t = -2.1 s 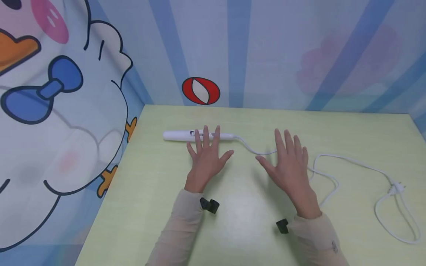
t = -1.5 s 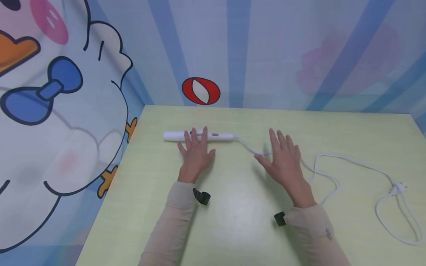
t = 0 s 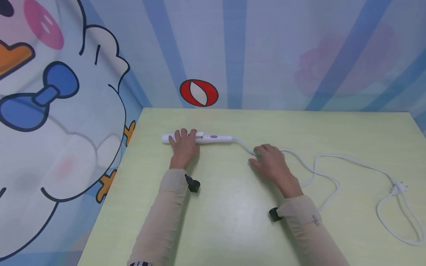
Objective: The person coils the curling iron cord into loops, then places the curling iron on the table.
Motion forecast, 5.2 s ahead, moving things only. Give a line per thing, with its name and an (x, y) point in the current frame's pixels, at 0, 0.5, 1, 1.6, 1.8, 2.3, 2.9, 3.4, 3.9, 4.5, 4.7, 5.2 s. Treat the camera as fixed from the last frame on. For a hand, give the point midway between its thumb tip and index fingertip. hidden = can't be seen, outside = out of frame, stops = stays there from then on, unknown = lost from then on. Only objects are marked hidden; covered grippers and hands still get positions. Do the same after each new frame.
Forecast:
white curling iron with cord: (198, 138) (198, 138) (199, 135) (209, 130) (213, 131) (220, 135) (224, 143) (221, 149) (222, 148) (219, 139) (220, 139) (220, 134)
left hand: (197, 138) (199, 138) (200, 135) (209, 130) (214, 132) (221, 138) (224, 145) (223, 150) (224, 148) (220, 141) (221, 139) (220, 136)
right hand: (249, 153) (251, 153) (250, 150) (244, 145) (244, 145) (245, 142) (253, 142) (255, 142) (256, 138) (253, 136) (252, 137) (249, 139)

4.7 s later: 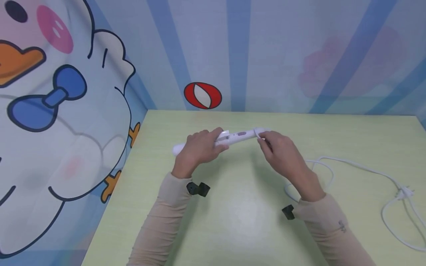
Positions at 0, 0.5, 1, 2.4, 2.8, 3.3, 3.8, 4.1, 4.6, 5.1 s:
white curling iron with cord: (223, 140) (224, 136) (228, 140) (227, 154) (228, 149) (228, 146) (226, 144) (224, 141) (227, 138) (228, 142)
left hand: (224, 141) (224, 138) (228, 143) (229, 157) (231, 152) (228, 149) (226, 147) (225, 145) (226, 142) (229, 145)
right hand: (255, 139) (252, 141) (255, 149) (260, 143) (259, 140) (254, 139) (249, 144) (248, 146) (247, 148) (251, 149)

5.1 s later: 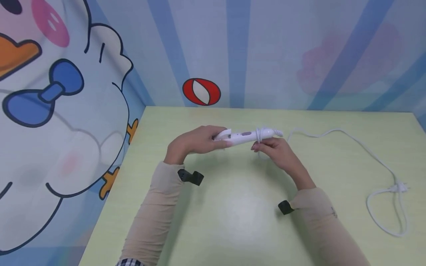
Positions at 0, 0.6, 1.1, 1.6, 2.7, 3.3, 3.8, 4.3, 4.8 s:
white curling iron with cord: (228, 139) (228, 148) (230, 152) (229, 150) (227, 134) (229, 138) (231, 148) (232, 154) (229, 148)
left hand: (228, 142) (228, 152) (231, 155) (229, 153) (227, 138) (230, 142) (231, 151) (233, 157) (230, 150)
right hand: (250, 145) (255, 145) (258, 141) (255, 142) (249, 146) (254, 145) (259, 144) (256, 142) (253, 139)

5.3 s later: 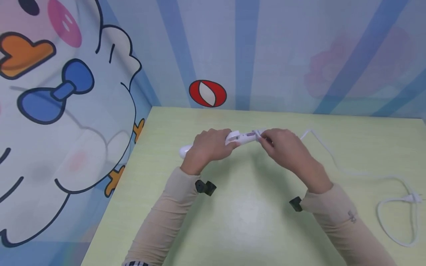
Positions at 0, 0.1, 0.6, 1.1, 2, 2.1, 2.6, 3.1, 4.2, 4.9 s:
white curling iron with cord: (233, 140) (233, 139) (234, 131) (233, 134) (238, 146) (239, 149) (243, 157) (244, 158) (236, 133) (238, 145)
left hand: (232, 142) (232, 140) (234, 134) (234, 137) (236, 151) (238, 152) (244, 160) (244, 161) (237, 137) (239, 148)
right hand: (256, 141) (257, 141) (253, 144) (254, 145) (270, 145) (269, 143) (271, 142) (265, 143) (257, 148) (260, 149)

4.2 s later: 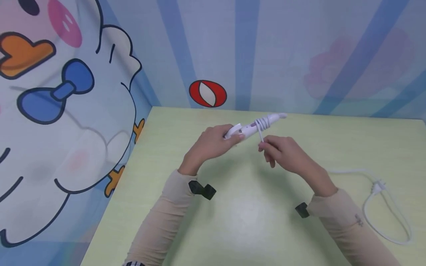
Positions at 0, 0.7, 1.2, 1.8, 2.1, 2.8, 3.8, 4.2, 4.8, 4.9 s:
white curling iron with cord: (236, 134) (238, 146) (239, 155) (245, 164) (243, 158) (238, 141) (241, 140) (241, 151) (245, 166) (245, 164)
left hand: (237, 137) (238, 149) (238, 159) (245, 166) (243, 160) (238, 143) (243, 142) (241, 155) (247, 169) (247, 168)

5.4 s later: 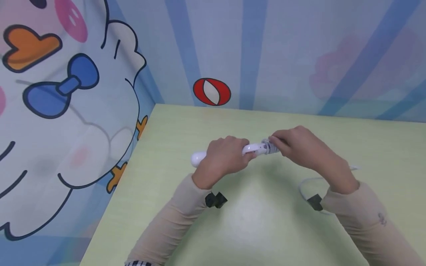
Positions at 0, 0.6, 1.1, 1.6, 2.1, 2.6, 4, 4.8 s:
white curling iron with cord: (246, 151) (245, 137) (247, 138) (249, 146) (251, 169) (251, 173) (243, 139) (244, 138)
left hand: (247, 152) (245, 141) (248, 139) (250, 148) (254, 171) (249, 176) (243, 141) (245, 138)
right hand: (265, 143) (262, 142) (265, 146) (273, 151) (276, 163) (268, 162) (258, 148) (256, 146)

